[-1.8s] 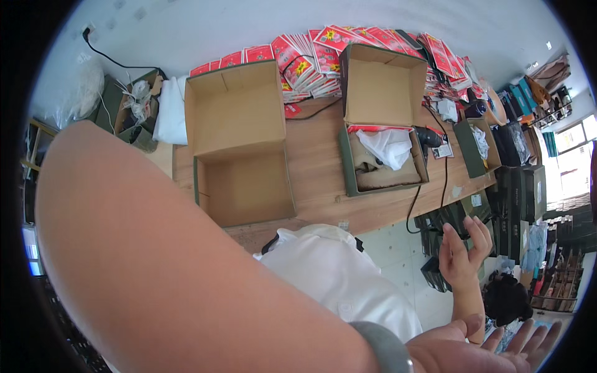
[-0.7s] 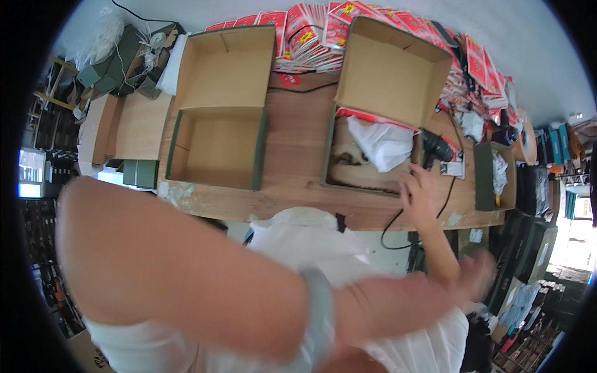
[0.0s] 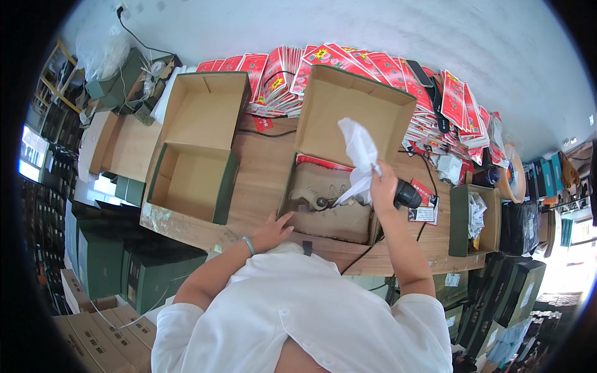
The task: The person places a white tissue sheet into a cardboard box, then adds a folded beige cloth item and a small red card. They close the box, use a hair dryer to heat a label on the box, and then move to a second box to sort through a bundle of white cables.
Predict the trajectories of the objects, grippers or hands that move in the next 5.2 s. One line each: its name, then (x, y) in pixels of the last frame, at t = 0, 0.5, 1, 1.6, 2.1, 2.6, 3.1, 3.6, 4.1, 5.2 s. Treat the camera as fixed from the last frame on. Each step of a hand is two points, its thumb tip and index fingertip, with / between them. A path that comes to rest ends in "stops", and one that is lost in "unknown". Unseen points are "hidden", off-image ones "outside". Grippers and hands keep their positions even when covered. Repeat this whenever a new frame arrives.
white tissue sheet: (360, 160) (368, 129) (250, 145) (190, 129) (218, 162) (203, 122) (203, 114) (204, 136) (205, 143) (215, 129)
left hand: (292, 230)/(289, 213) (334, 230)/(312, 165) (256, 243)/(249, 196) (175, 153)/(186, 147) (204, 161)/(197, 145) (178, 104)/(185, 105) (183, 126)/(179, 124) (191, 141)/(182, 125) (186, 120)/(189, 122) (200, 165)/(192, 161)
right hand: (374, 168)/(376, 163) (376, 188)/(387, 149) (241, 158)/(263, 137) (186, 106)/(211, 86) (206, 172)/(226, 170) (213, 90)/(222, 95) (230, 142)/(236, 148) (219, 179)/(224, 185) (226, 151)/(244, 148) (225, 177)/(238, 166)

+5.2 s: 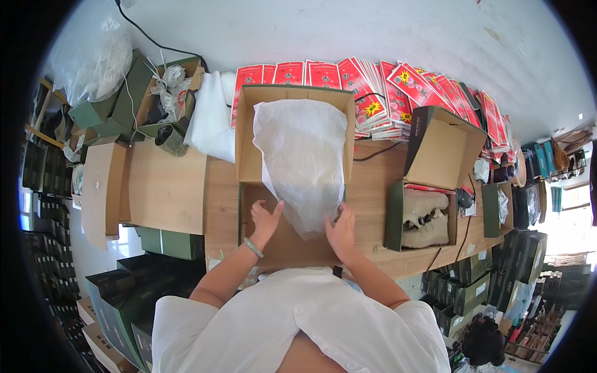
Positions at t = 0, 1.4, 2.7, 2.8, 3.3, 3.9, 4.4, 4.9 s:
white tissue sheet: (301, 160) (297, 171) (298, 170) (297, 171) (293, 174) (293, 182) stops
left hand: (279, 203)/(262, 199) (260, 209)/(257, 200) (266, 221)/(262, 208) (261, 220)/(258, 206) (256, 233)/(263, 209) (268, 260)/(283, 229) (272, 220)/(262, 206) (269, 212)/(258, 197)
right hand: (329, 215)/(342, 200) (332, 217)/(337, 211) (328, 227)/(328, 211) (328, 229)/(327, 213) (321, 236)/(322, 227) (311, 252)/(306, 223) (312, 221)/(319, 203) (312, 216)/(317, 200)

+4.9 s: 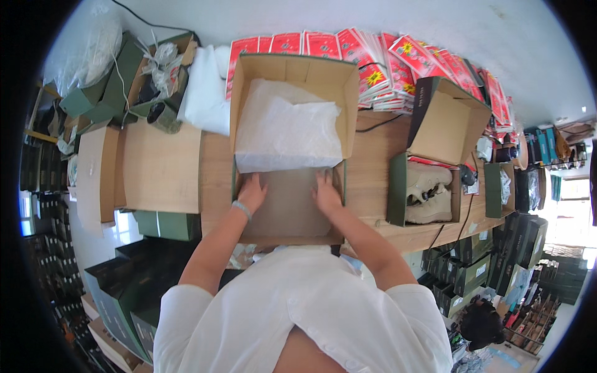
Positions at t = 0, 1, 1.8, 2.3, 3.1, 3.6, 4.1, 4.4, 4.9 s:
beige boot with dial lacing: (430, 209) (430, 209) (430, 209) (430, 209) (430, 209) (408, 199) (412, 207) (409, 214) (454, 212)
dark green shoebox with open lid: (435, 158) (435, 158) (435, 158) (435, 158) (442, 164) (447, 169) stops
left hand: (266, 186)/(255, 171) (287, 216)/(289, 190) (278, 202)/(270, 173) (269, 226)/(266, 185) (294, 237)/(289, 229) (317, 236)/(315, 236) (313, 232)/(309, 232) (357, 234)/(360, 219) (371, 234)/(377, 220)
right hand: (312, 189)/(316, 172) (267, 140)/(265, 121) (311, 185)/(317, 171) (319, 216)/(314, 188) (405, 201)/(417, 189) (422, 186)/(432, 178) (426, 196)/(434, 189) (429, 203)/(431, 201) (468, 197)/(462, 195)

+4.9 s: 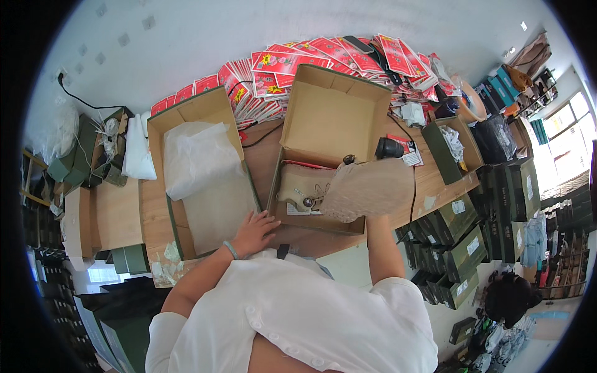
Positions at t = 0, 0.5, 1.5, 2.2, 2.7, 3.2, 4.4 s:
beige boot with dial lacing: (367, 190) (320, 236) (215, 210) (195, 178) (189, 204) (155, 206) (225, 233)
left hand: (272, 237)/(277, 222) (253, 239)/(251, 204) (191, 232)/(211, 219) (187, 227)/(212, 220) (167, 239)/(172, 229) (174, 238)/(141, 217) (193, 238)/(183, 231)
right hand: (375, 167)/(367, 168) (325, 166)/(312, 181) (215, 178)/(201, 192) (227, 177)/(213, 181) (224, 173)/(220, 179) (209, 182)/(197, 192) (224, 210)/(235, 210)

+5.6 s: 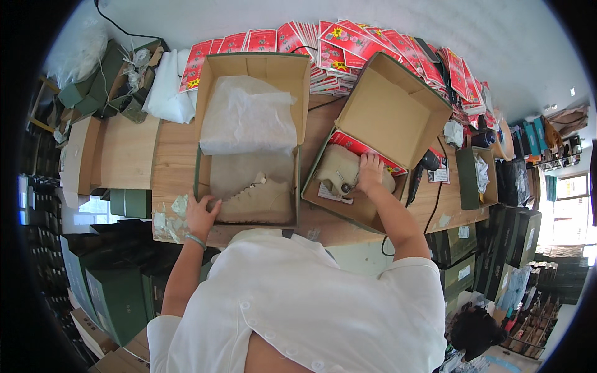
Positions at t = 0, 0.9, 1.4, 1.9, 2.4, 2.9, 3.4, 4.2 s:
beige boot with dial lacing: (347, 170) (365, 164) (246, 140) (228, 166) (229, 171) (234, 167) (239, 164) (236, 162)
left hand: (219, 204)/(212, 199) (223, 202)/(215, 197) (261, 187)/(248, 172) (224, 177)/(223, 170) (204, 166)/(215, 158) (211, 169)/(221, 168) (238, 201)/(235, 196) (237, 194)/(233, 192)
right hand: (359, 184)/(364, 155) (390, 176)/(397, 145) (274, 158)/(295, 121) (256, 181)/(259, 145) (257, 179)/(252, 148) (258, 172)/(249, 145) (256, 167)/(250, 146) (253, 165)/(248, 145)

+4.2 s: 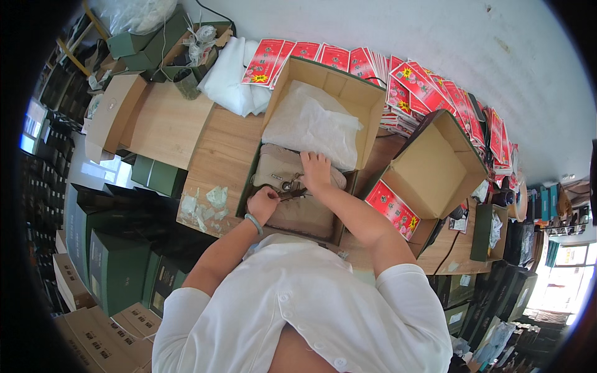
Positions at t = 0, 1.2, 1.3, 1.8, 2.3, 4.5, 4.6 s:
white tissue sheet: (312, 123) (312, 123) (312, 123) (312, 123) (312, 123) (298, 129) (304, 127)
beige boot with dial lacing: (300, 216) (312, 221) stops
small red and white card: (367, 222) (367, 222) (367, 222) (365, 214) (315, 226) hidden hidden
long red printed packet: (392, 210) (392, 210) (392, 210) (392, 210) (392, 210) (293, 200) (296, 199)
left hand: (278, 200)/(273, 197) (286, 202)/(285, 191) (283, 198)/(283, 185) (278, 200)/(276, 186) (271, 201)/(267, 188) (281, 214)/(282, 200) (285, 213)/(286, 198)
right hand: (302, 177)/(303, 157) (342, 196)/(346, 185) (370, 212)/(374, 204) (372, 223)/(373, 217) (335, 231)/(335, 227) (336, 122)/(350, 123) (341, 120)/(350, 121)

